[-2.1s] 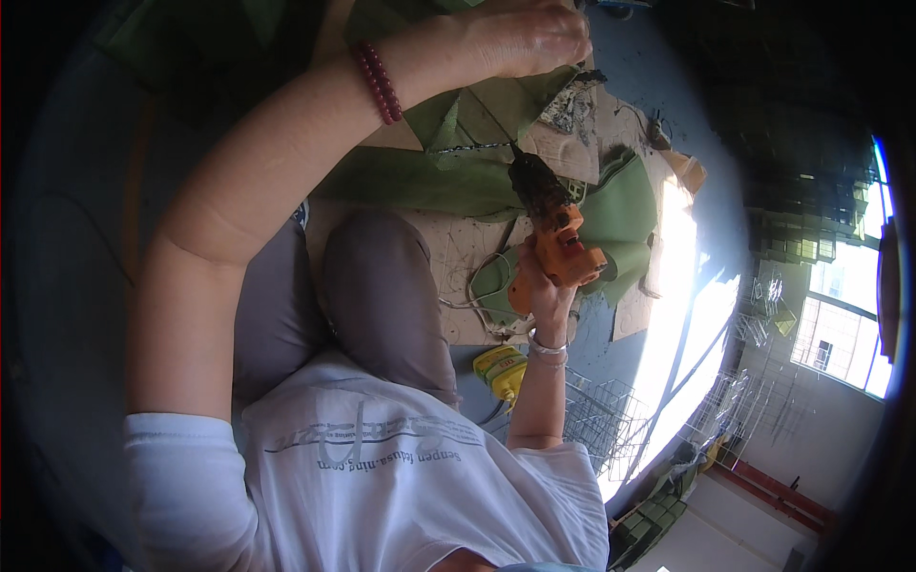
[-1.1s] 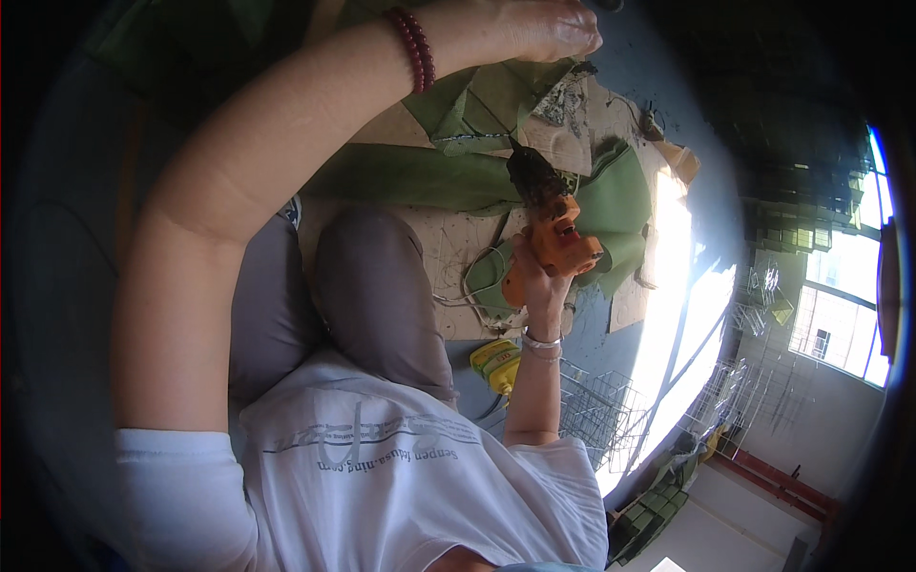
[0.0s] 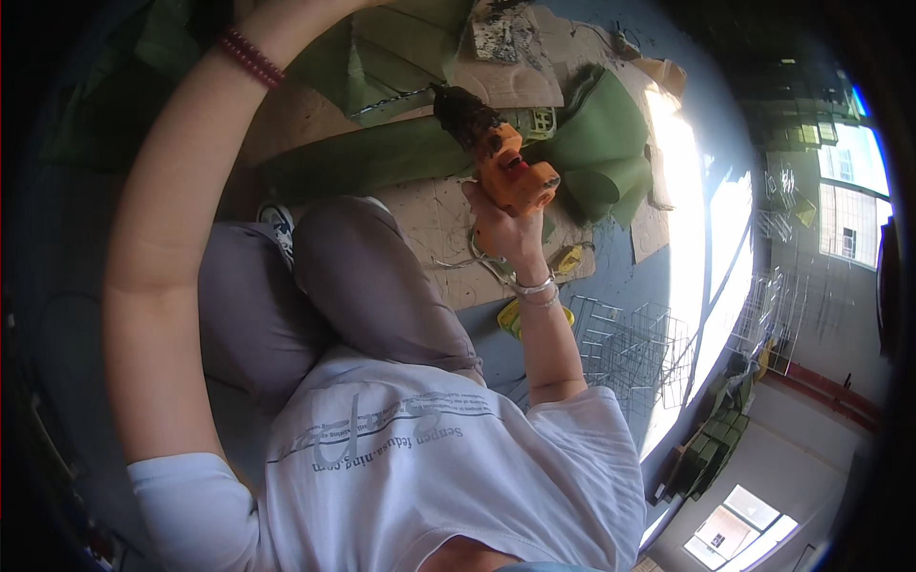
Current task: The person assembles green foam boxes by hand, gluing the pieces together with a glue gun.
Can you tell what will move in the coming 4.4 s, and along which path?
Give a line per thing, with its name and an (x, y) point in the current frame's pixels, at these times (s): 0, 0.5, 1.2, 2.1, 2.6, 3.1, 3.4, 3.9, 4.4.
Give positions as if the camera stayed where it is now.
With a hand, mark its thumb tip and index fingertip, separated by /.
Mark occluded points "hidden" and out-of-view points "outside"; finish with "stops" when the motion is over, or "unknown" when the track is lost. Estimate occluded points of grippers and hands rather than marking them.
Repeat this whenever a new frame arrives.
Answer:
orange hot glue gun: (495, 150) (468, 151) (485, 171) (503, 157) (543, 141) (515, 133) (535, 111) (492, 85) (486, 91)
green foam box with wire frame: (389, 57) (379, 51) (374, 55) (380, 55) (371, 22) (346, 5) outside (314, 3) (328, 11)
right hand: (466, 192)/(478, 179) (449, 191)/(459, 173) (455, 205)/(463, 195) (471, 191)/(484, 179) (509, 174)/(516, 153) (485, 170)/(485, 143) (533, 116)/(516, 99) (496, 78)/(465, 80) (461, 96)/(466, 122)

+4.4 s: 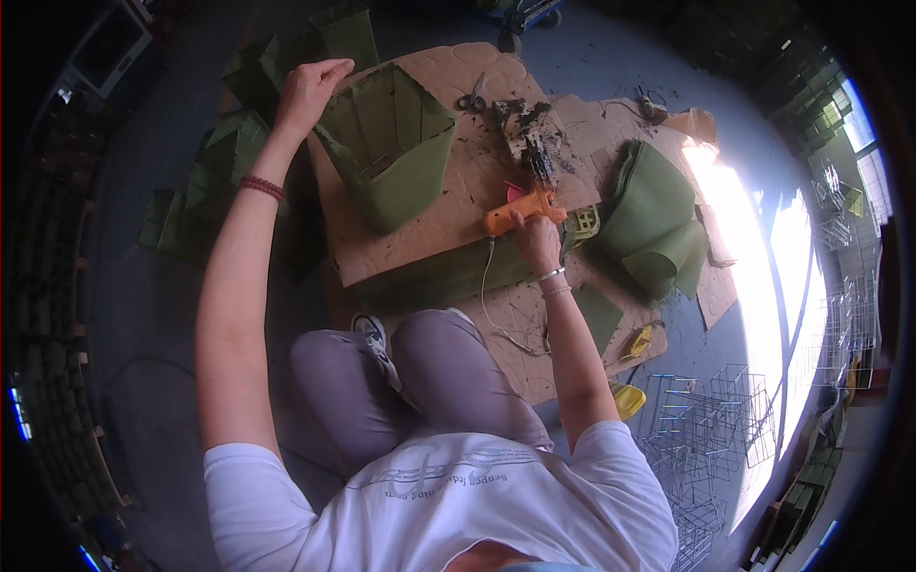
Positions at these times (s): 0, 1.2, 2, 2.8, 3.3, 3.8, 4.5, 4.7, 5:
green foam box with wire frame: (386, 147) (386, 147) (386, 147) (386, 147) (394, 135) (391, 135) (394, 134) (395, 138) (405, 146)
left hand: (350, 66)/(345, 66) (395, 244)/(394, 232) (407, 251)/(406, 238) (379, 239)/(388, 222) (371, 202)/(380, 180) (375, 187)/(381, 165) (363, 186)/(365, 162) (360, 176)/(363, 151) (379, 184)/(385, 166)
right hand: (514, 210)/(522, 233) (632, 426)/(627, 436) (642, 423)/(641, 427) (430, 227)/(415, 192) (420, 181)/(401, 151) (412, 173)/(393, 159) (394, 175)/(385, 149) (409, 171)/(392, 150) (459, 148)/(431, 134)

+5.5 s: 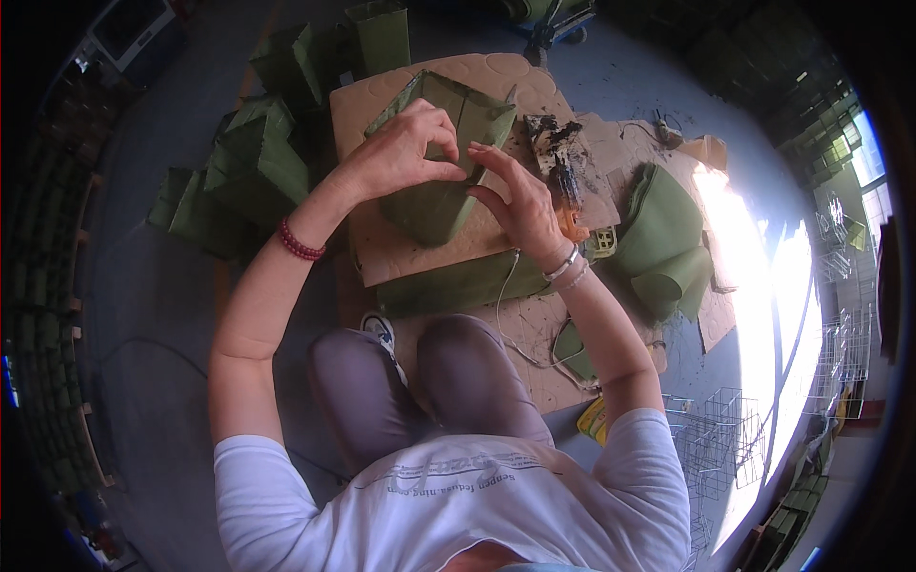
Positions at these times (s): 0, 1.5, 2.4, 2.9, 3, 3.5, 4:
left hand: (460, 172)/(450, 156) (445, 185)/(444, 177) (443, 180)/(445, 169) (427, 181)/(425, 174) (416, 174)/(415, 166) (417, 185)/(416, 173) (400, 179)/(397, 176)
right hand: (472, 193)/(477, 158) (461, 197)/(459, 179) (464, 197)/(460, 182) (474, 181)/(464, 162) (474, 180)/(461, 161) (461, 166)/(447, 154) (475, 173)/(462, 154)

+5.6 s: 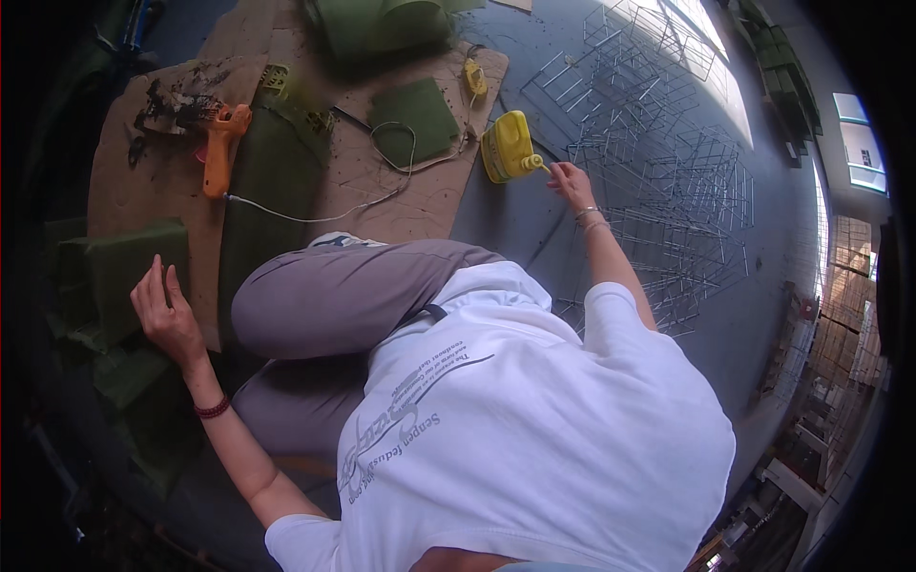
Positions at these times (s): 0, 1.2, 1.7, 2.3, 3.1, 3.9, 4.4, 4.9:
long black glue stick: (352, 122) (352, 122) (352, 122) (352, 122) (352, 122) (352, 122) (364, 124) (375, 129)
left hand: (169, 270)/(158, 257) (305, 203)/(273, 155) (190, 249)/(173, 240) (188, 271)/(180, 268) (179, 341)/(162, 321) (142, 371)/(148, 365) (164, 387)/(172, 386) (154, 355)/(161, 354)
right hand: (553, 164)/(550, 174) (311, 156)/(315, 168) (226, 198)/(194, 222) (244, 257)/(242, 261) (427, 170)/(425, 168) (329, 126)/(333, 137) (376, 131)/(378, 128) (402, 126)/(399, 133)

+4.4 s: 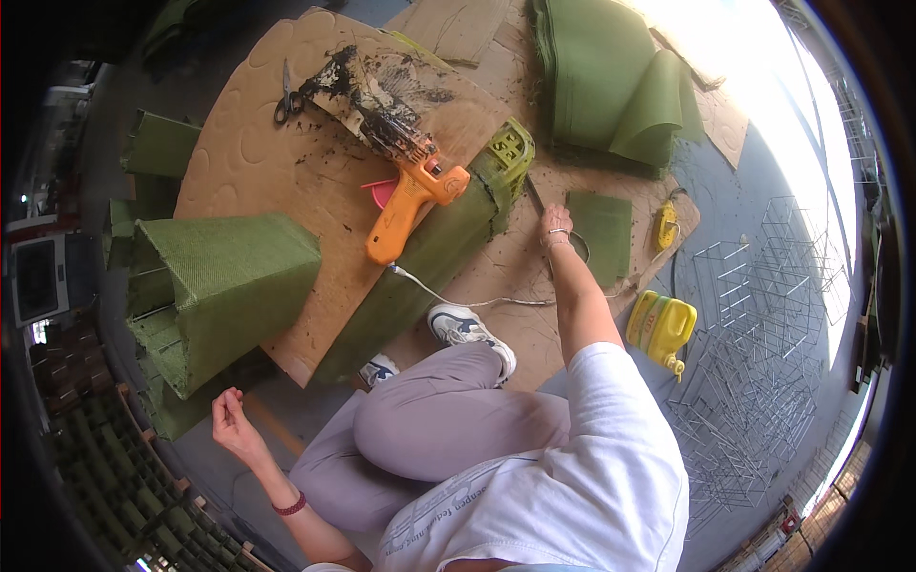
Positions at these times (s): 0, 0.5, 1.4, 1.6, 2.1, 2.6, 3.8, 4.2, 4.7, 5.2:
orange hot glue gun: (419, 172) (419, 172) (419, 163) (420, 163) (421, 162) (420, 162) (431, 152) (441, 111) (436, 86) hidden
long black glue stick: (538, 199) (559, 236) (521, 252) (519, 240) (521, 233) (503, 244) (524, 207) (566, 136) hidden hidden
left hand: (227, 392)/(234, 390) (232, 375)/(239, 371) (405, 230)/(370, 198) (405, 229)/(376, 206) (404, 228)/(378, 207) (405, 228)/(379, 207) (432, 209)/(396, 194) (463, 163)/(411, 140) (469, 187)/(415, 165) (71, 275)/(85, 279)
right hand: (546, 213)/(548, 210) (586, 249)/(578, 251) (582, 303)/(572, 321) (577, 286)/(568, 304) (576, 281)/(567, 298) (547, 297)/(537, 314) (576, 239)/(556, 241) (597, 196)/(561, 191) (483, 196)/(439, 206) (364, 243)/(344, 241)

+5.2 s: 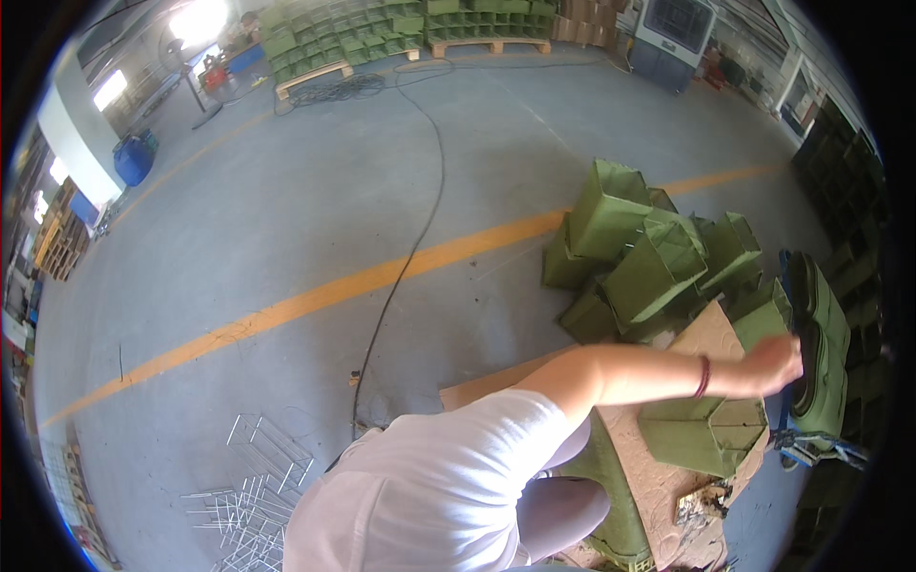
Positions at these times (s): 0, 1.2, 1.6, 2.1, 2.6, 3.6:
orange hot glue gun: hidden outside (634, 553) (623, 550) (616, 548) (611, 557)
green foam box with wire frame: (701, 429) (735, 412) (699, 449) (680, 459) (671, 465) (672, 468)
left hand: (791, 374)/(781, 374) (767, 381)/(757, 368) (712, 442)/(711, 433) (669, 478)/(686, 469) stops
right hand: (658, 498)/(661, 482) outside (604, 556)/(628, 540) (597, 546)/(610, 540) (592, 549)/(602, 543) (587, 552)/(598, 550)

